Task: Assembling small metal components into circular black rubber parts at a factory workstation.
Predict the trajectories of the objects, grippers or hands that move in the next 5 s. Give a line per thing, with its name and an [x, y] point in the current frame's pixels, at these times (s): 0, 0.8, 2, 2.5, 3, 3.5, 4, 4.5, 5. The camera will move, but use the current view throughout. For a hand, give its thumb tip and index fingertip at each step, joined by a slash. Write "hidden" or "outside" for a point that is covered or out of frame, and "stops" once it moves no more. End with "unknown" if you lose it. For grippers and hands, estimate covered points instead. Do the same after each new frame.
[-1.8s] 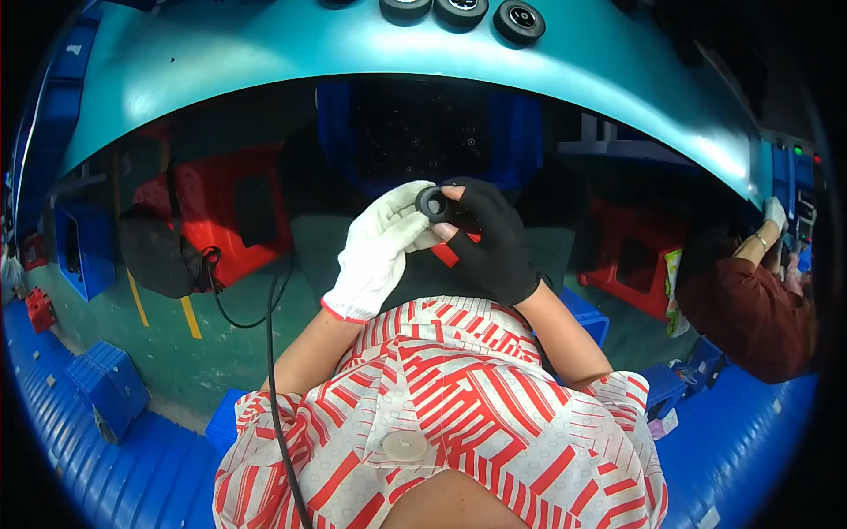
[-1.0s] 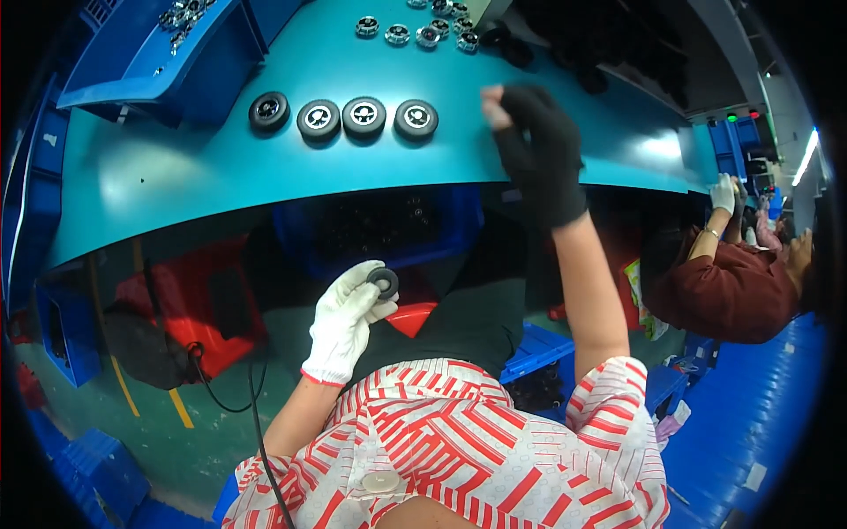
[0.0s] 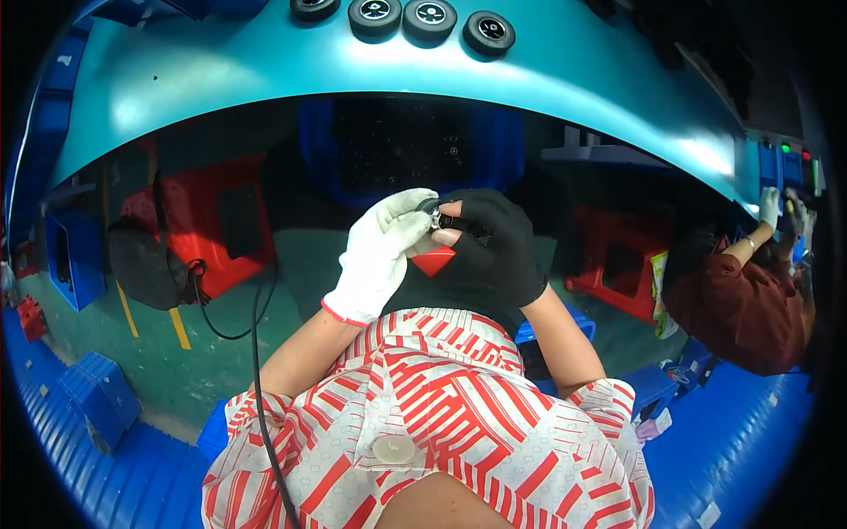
black rubber tire: [429, 212] [426, 223] [419, 213] [412, 205] stops
chrome wheel hub: [437, 220] [430, 233] [419, 214] [418, 213] [417, 211] [418, 214] [416, 213] stops
left hand: [420, 215]/[428, 193] [437, 242]/[421, 205] [422, 219]/[417, 201] [417, 212]/[417, 198] [407, 205]/[421, 194] [424, 216]/[422, 199] [425, 219]/[417, 196] [427, 219]/[417, 192] [416, 210]/[415, 191]
right hand: [445, 236]/[449, 211] [443, 244]/[439, 206] [425, 233]/[425, 200] [427, 222]/[425, 196] [425, 229]/[423, 192] [417, 237]/[416, 196] [422, 235]/[418, 201] [423, 234]/[418, 202] [420, 233]/[418, 194]

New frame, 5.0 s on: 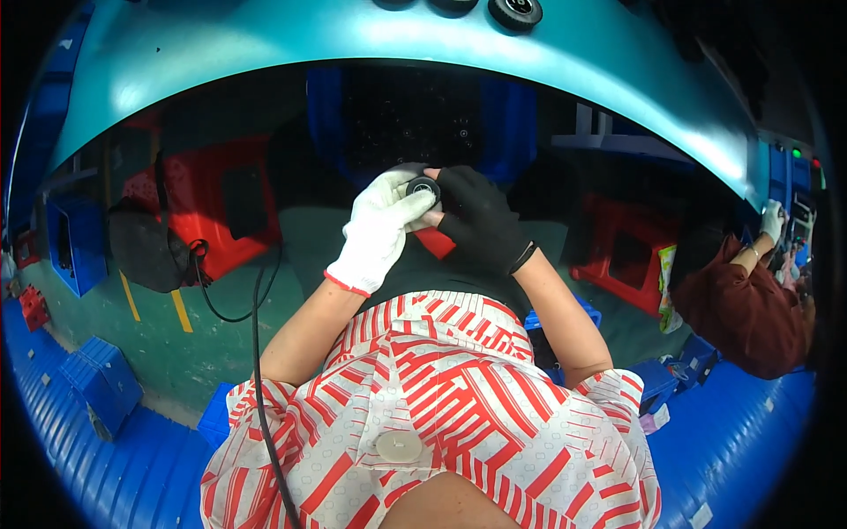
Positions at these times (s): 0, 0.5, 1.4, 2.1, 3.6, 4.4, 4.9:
black rubber tire: [423, 192] [430, 202] [422, 190] [424, 190] [485, 157] hidden hidden
chrome wheel hub: [423, 190] [431, 203] [422, 190] [424, 190] [485, 157] hidden hidden
black wheel with chrome hub: [453, 1] [453, 1] [453, 1] [453, 1] [453, 1] [453, 1] outside
left hand: [428, 190]/[427, 171] [427, 196]/[427, 174] [422, 186]/[425, 170] [425, 189]/[429, 173] [405, 180]/[425, 176] [372, 161]/[352, 115] [410, 1]/outside
right hand: [432, 214]/[430, 174] [436, 216]/[429, 181] [436, 208]/[433, 174] [433, 210]/[437, 181] [524, 145]/[474, 144] [493, 147]/[510, 102] [410, 20]/outside

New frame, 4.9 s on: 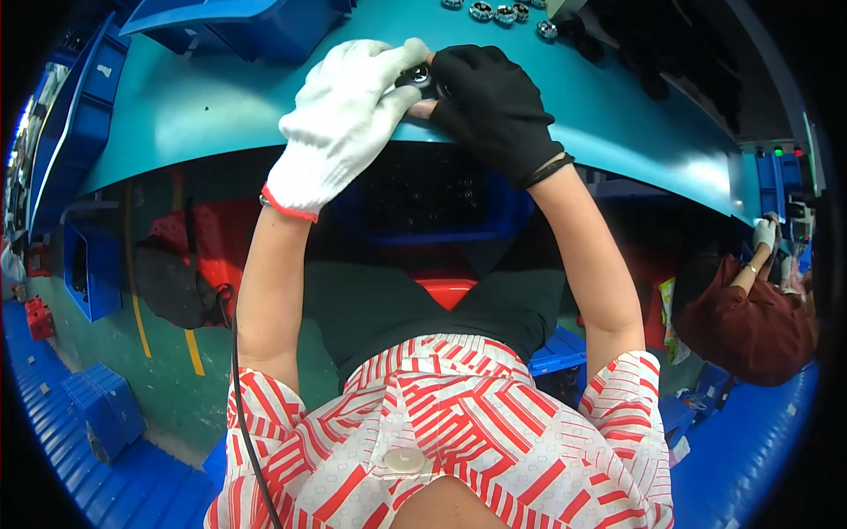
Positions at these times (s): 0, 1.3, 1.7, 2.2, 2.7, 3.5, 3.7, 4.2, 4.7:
left hand: [416, 90]/[419, 63] [405, 253]/[423, 183] [338, 276]/[349, 201] [280, 346]/[276, 277] [400, 321]/[415, 272] [470, 287]/[454, 223] [465, 285]/[449, 230] [426, 256]/[435, 231] [427, 251]/[437, 228]
right hand: [416, 103]/[438, 70] [504, 234]/[508, 207] [505, 248]/[507, 223] [504, 251]/[507, 224] [593, 75]/[602, 60] [479, 237]/[453, 255] [473, 241]/[447, 258] [445, 275]/[453, 237] [447, 273]/[457, 225]

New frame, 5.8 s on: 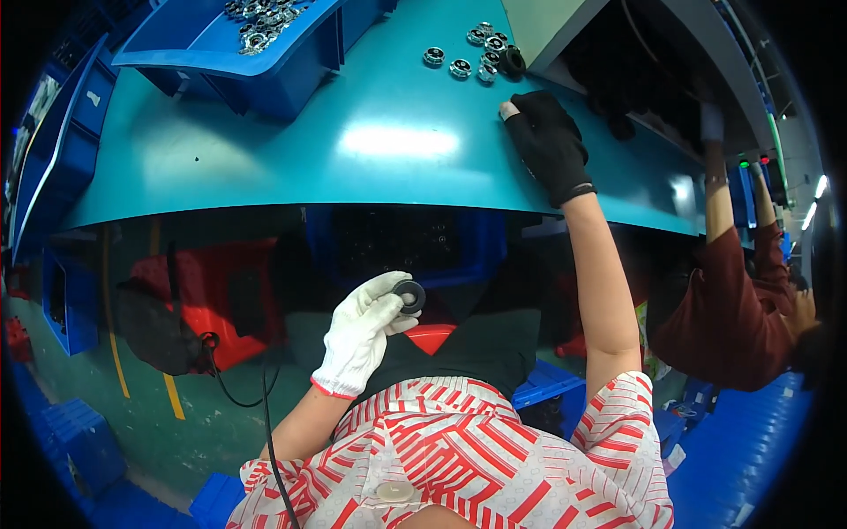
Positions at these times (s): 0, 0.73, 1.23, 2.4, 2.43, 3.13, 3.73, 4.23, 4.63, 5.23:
black rubber tire: [409, 296] [409, 301] hidden [417, 301] [417, 301] [418, 312] hidden hidden hidden [410, 293]
chrome wheel hub: [509, 85] [509, 85] [509, 85] [424, 301] [424, 301] [421, 317] hidden hidden hidden hidden
right hand: [511, 105]/[513, 102] [536, 91]/[544, 90] [552, 94]/[557, 95] [432, 325]/[429, 299] [431, 327]/[427, 299] [432, 324]/[427, 301] [422, 321]/[417, 299] [440, 292]/[437, 278] [442, 288]/[431, 268] [425, 311]/[418, 279]

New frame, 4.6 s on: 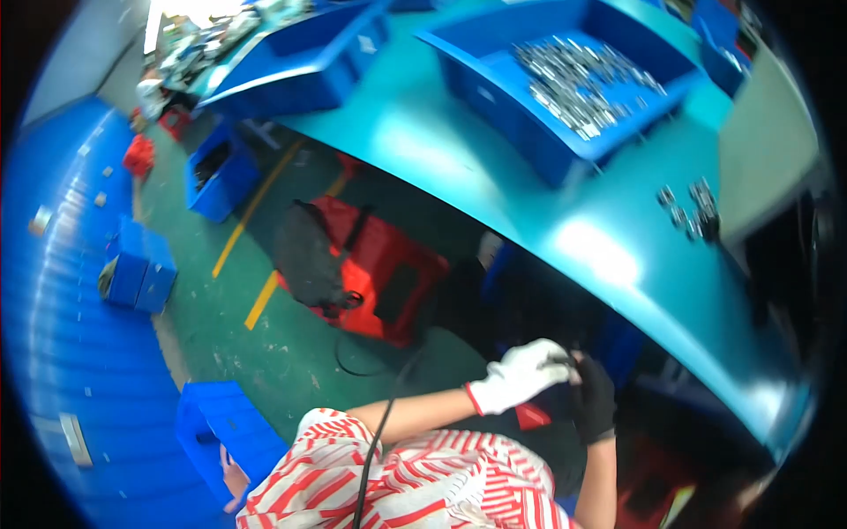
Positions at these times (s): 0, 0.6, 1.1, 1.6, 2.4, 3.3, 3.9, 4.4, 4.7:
left hand: [564, 368]/[568, 360] [559, 369]/[558, 358] [555, 369]/[559, 358] [565, 375]/[571, 352] [560, 380]/[565, 351] [558, 376]/[566, 352] [551, 395]/[567, 353] [551, 392]/[565, 353] [550, 382]/[558, 351]
right hand: [577, 372]/[578, 352] [550, 383]/[563, 355] [544, 384]/[562, 355] [545, 383]/[569, 358] [547, 388]/[567, 360] [549, 391]/[570, 360] [583, 371]/[554, 374] [577, 369]/[552, 372] [561, 375]/[559, 370]

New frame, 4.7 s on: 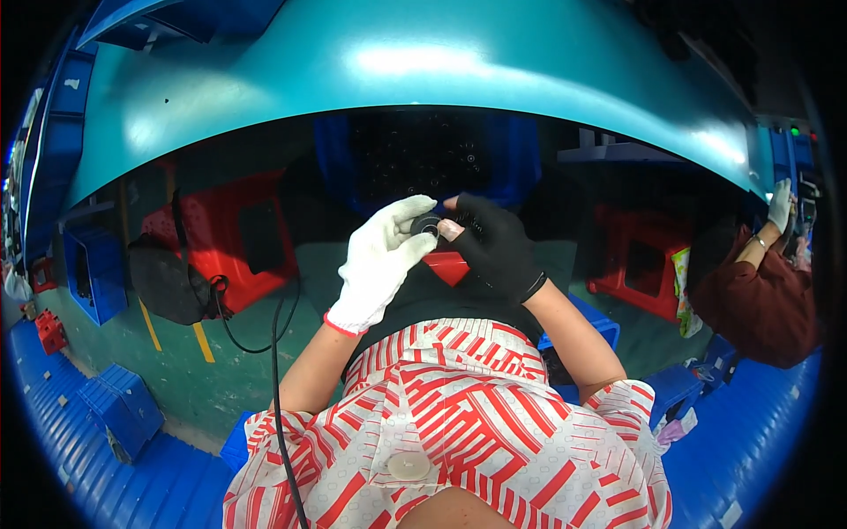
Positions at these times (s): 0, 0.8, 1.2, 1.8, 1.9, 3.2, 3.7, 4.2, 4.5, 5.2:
black rubber tire: hidden hidden hidden [601, 48] [578, 74] [436, 228] [440, 223] [434, 218] [412, 216] [381, 215]
chrome wheel hub: hidden outside outside outside outside outside outside outside outside [411, 90]
left hand: [436, 242]/[426, 199] [392, 206]/[377, 172] [411, 207]/[406, 179] [440, 224]/[435, 194] [442, 223]/[440, 195] [443, 258]/[437, 195] [415, 226]/[426, 211] [419, 226]/[427, 202] [416, 229]/[420, 187] [361, 226]/[394, 175]
right hand: [446, 224]/[444, 217] [448, 199]/[450, 166] [640, 36]/[642, 22] [604, 71]/[620, 55] [584, 97]/[603, 71] [453, 252]/[456, 226] [463, 218]/[443, 227] [448, 238]/[451, 220] [437, 237]/[445, 210] [438, 115]/[435, 74]

